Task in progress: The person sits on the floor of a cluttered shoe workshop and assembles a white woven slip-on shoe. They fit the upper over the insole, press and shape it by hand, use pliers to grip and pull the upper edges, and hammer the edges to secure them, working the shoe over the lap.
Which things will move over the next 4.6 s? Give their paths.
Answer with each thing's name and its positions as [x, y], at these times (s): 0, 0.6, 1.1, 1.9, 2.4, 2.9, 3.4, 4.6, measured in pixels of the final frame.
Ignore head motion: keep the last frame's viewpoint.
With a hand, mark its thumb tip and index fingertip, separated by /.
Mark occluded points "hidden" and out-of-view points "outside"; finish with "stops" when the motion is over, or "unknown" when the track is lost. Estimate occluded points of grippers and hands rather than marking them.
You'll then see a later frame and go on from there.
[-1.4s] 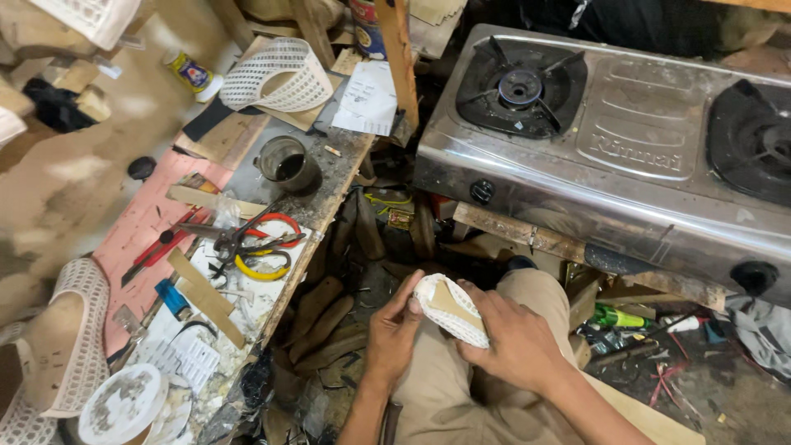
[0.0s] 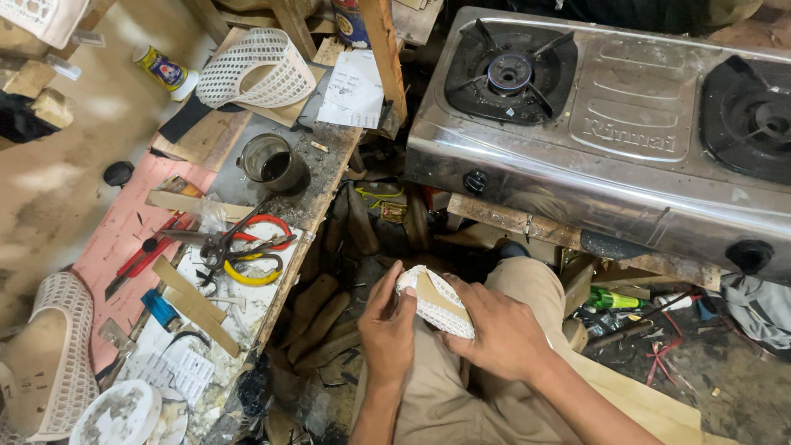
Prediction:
white woven shoe on a last: [436, 302] [435, 301] [425, 356] [412, 427] [410, 428] [410, 416] [413, 411] [507, 337]
cobbler's hammer: [390, 436] [390, 436] [390, 436] hidden hidden hidden hidden [405, 430]
left hand: [410, 291]/[399, 264] [431, 299]/[397, 267] [371, 287]/[416, 295] [385, 332]/[416, 350] [385, 330]/[417, 352] [384, 331]/[408, 345] [384, 328]/[407, 351] [469, 358]/[455, 314]
right hand: [449, 340]/[450, 272] [449, 338]/[453, 277] [429, 403]/[457, 322] [425, 390]/[395, 376] [434, 395]/[398, 369] [427, 388]/[392, 359] [406, 416]/[407, 350] outside

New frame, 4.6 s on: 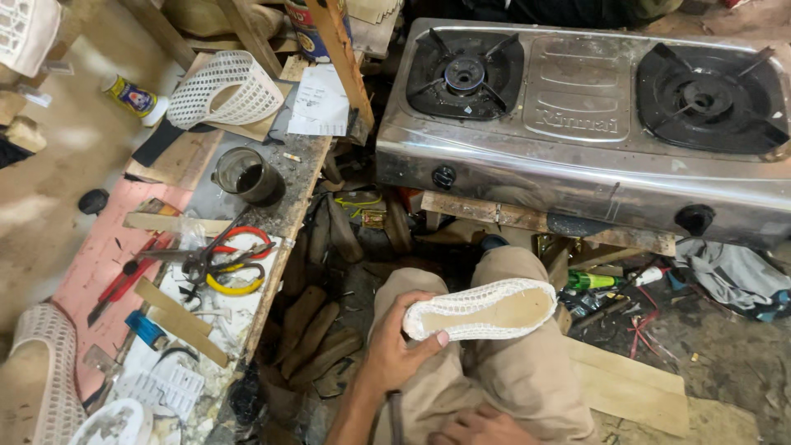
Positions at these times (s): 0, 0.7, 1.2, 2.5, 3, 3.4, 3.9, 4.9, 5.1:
white woven shoe on a last: [480, 311] [453, 305] [460, 298] [459, 294] [418, 304] [453, 304] [473, 290] [471, 302] [475, 298]
cobbler's hammer: [398, 418] [529, 307] [466, 307] [466, 333] [435, 295] [527, 279] [595, 324] [554, 317] [587, 313]
left hand: [447, 334]/[430, 296] [435, 332]/[414, 290] [427, 331]/[406, 288] [428, 331]/[403, 286] [426, 324]/[398, 283] [440, 331]/[411, 292] [458, 308]/[453, 268] [446, 313]/[448, 278] [452, 314]/[452, 275]
right hand: [444, 443]/[430, 429] [511, 325]/[495, 284] [477, 335]/[478, 315] [486, 357]/[488, 362] [456, 315]/[448, 288] [531, 295]/[531, 280] [608, 283]/[600, 293] [582, 316]/[560, 330] [607, 329]/[575, 338]

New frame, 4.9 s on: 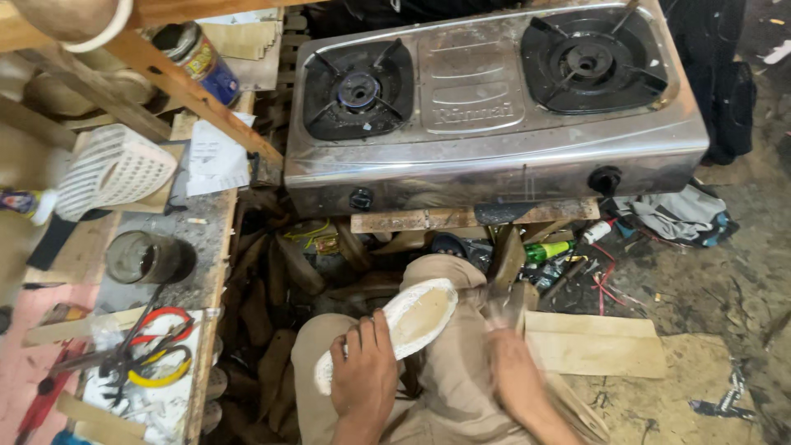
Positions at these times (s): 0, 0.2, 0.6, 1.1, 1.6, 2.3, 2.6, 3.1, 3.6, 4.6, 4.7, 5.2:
white woven shoe on a last: [402, 328] [404, 324] [401, 325] [287, 354] [304, 409] [227, 428] outside outside [172, 435] outside outside outside
cobbler's hammer: [501, 309] [530, 297] [465, 300] [398, 436] stops
dark metal pliers: [122, 355] [122, 355] [122, 355] [122, 355] [122, 355] [122, 355] [122, 355] [134, 365] [298, 325] [188, 309] [163, 304] [151, 304]
left hand: [380, 346]/[372, 311] [386, 346]/[375, 307] [383, 341]/[375, 305] [223, 374]/[308, 330] [202, 366]/[248, 336] [115, 418]/[164, 367] outside/[157, 433] outside [130, 402]/[160, 371] outside/[134, 422] outside/[171, 436] outside
right hand: [505, 317]/[491, 333] [532, 323]/[509, 337] [472, 322]/[479, 312] [403, 434]/[393, 385] outside/[356, 399] [342, 397]/[345, 410] [116, 388]/[102, 360] [110, 391]/[100, 372] [186, 405]/[196, 386] [161, 355]/[159, 327] [143, 348]/[130, 317] outside/[115, 433]

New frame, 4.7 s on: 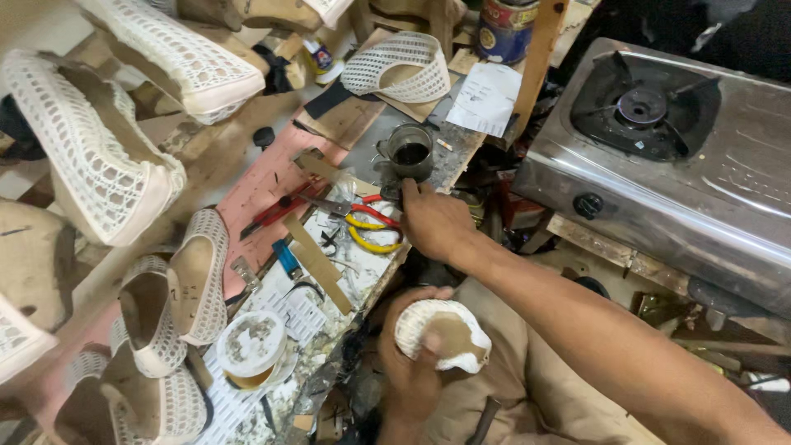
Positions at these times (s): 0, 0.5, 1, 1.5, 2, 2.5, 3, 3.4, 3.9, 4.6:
white woven shoe on a last: [442, 335] [417, 406] [434, 347] [596, 347] [631, 282] [645, 289] [652, 310] [628, 315] [623, 326] [615, 327]
cobbler's hammer: [484, 420] [484, 420] [484, 420] [484, 420] [484, 420] [484, 420] [484, 420] [484, 420] [483, 424] [658, 362]
tan cardboard strip: [311, 248] [308, 249] [427, 191] [656, 96] [639, 51] [591, 327] [591, 334] [567, 334] [564, 333] [559, 333]
left hand: [442, 335]/[437, 299] [456, 370]/[391, 357] [460, 368]/[419, 320] [588, 398]/[599, 338] [572, 330]/[561, 275] [597, 327]/[580, 281] [577, 312]/[570, 298] [552, 314]/[550, 297] [537, 314]/[526, 291] [529, 314]/[524, 299]
right hand: [406, 219]/[409, 190] [328, 297]/[338, 267] [458, 219]/[461, 213] [661, 111]/[673, 89] [657, 69]/[662, 49] [650, 324]/[630, 317] [633, 332]/[645, 326] [608, 329]/[633, 324] outside/[504, 444] [683, 398]/[685, 372]

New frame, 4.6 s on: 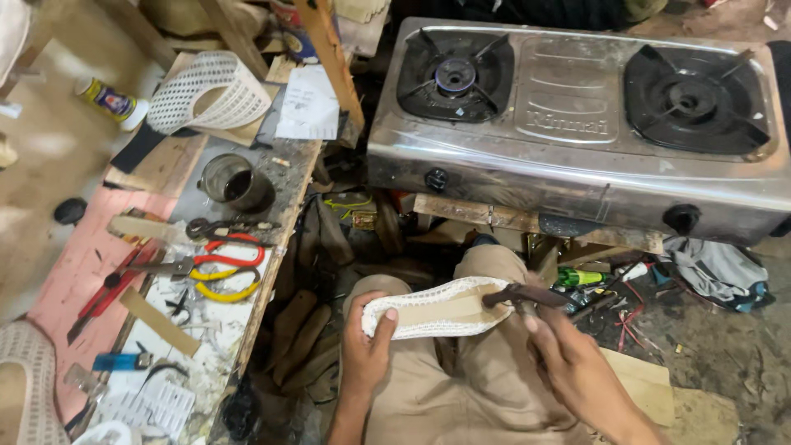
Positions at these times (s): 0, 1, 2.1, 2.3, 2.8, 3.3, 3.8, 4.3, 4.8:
white woven shoe on a last: [438, 310] [440, 308] [330, 342] [114, 379] [9, 414] outside stops
cobbler's hammer: [526, 304] hidden hidden outside outside hidden hidden hidden hidden
wooden shoe last with insole: hidden hidden hidden hidden outside outside outside [473, 222] [450, 39]
left hand: [392, 312]/[386, 297] [396, 310]/[399, 279] [340, 396]/[286, 329] [148, 437]/[69, 399] outside [290, 30]/outside outside [457, 329]/[436, 266] [419, 276]/[418, 265]
right hand: [540, 335]/[537, 310] [440, 408]/[429, 390] [408, 417]/[388, 357] [437, 368]/[421, 330] [410, 372]/[406, 349] [422, 339]/[424, 314] [461, 320]/[450, 278] [472, 270]/[467, 231] [422, 30]/[430, 22]

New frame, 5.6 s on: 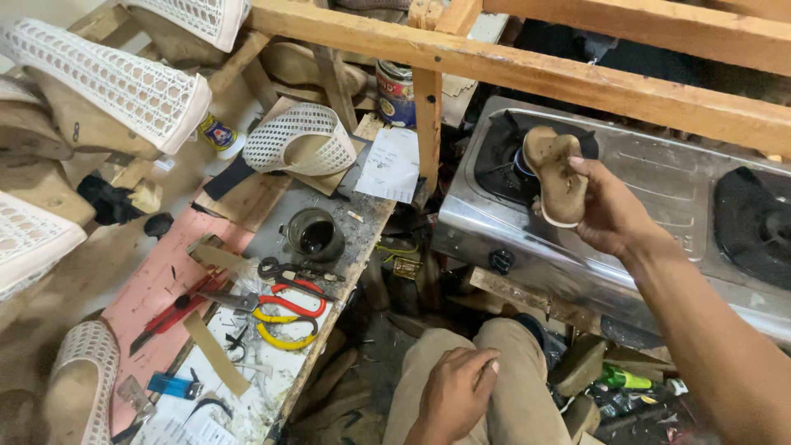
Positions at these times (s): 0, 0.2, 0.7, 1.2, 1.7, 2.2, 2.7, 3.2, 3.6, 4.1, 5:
wooden shoe last with insole: [556, 176] [554, 199] [474, 389] [532, 405] [502, 414] [499, 387] [508, 392] [497, 406] [497, 412] [497, 412] [503, 408]
white woven shoe upper: [299, 140] [299, 140] [299, 140] [299, 140] [299, 140] [301, 133] [490, 269] [568, 195] [455, 375] [528, 386] [510, 404]
left hand: [494, 365]/[495, 353] [490, 372]/[488, 354] [448, 365]/[477, 366] outside/[467, 389] [337, 313]/[335, 299] [345, 129]/[331, 126] [506, 346]/[497, 339] [446, 420]/[432, 380] [418, 378]/[425, 342] [424, 438]/[456, 384] [457, 426]/[433, 393]
right hand: [575, 158]/[550, 166] [569, 200]/[549, 203] [534, 358]/[535, 311] [609, 387]/[589, 367] [566, 394]/[561, 370] [562, 368]/[564, 349] [537, 362]/[530, 306] [594, 270]/[610, 242] outside/[549, 412] [653, 362]/[618, 358] [587, 401]/[571, 393]

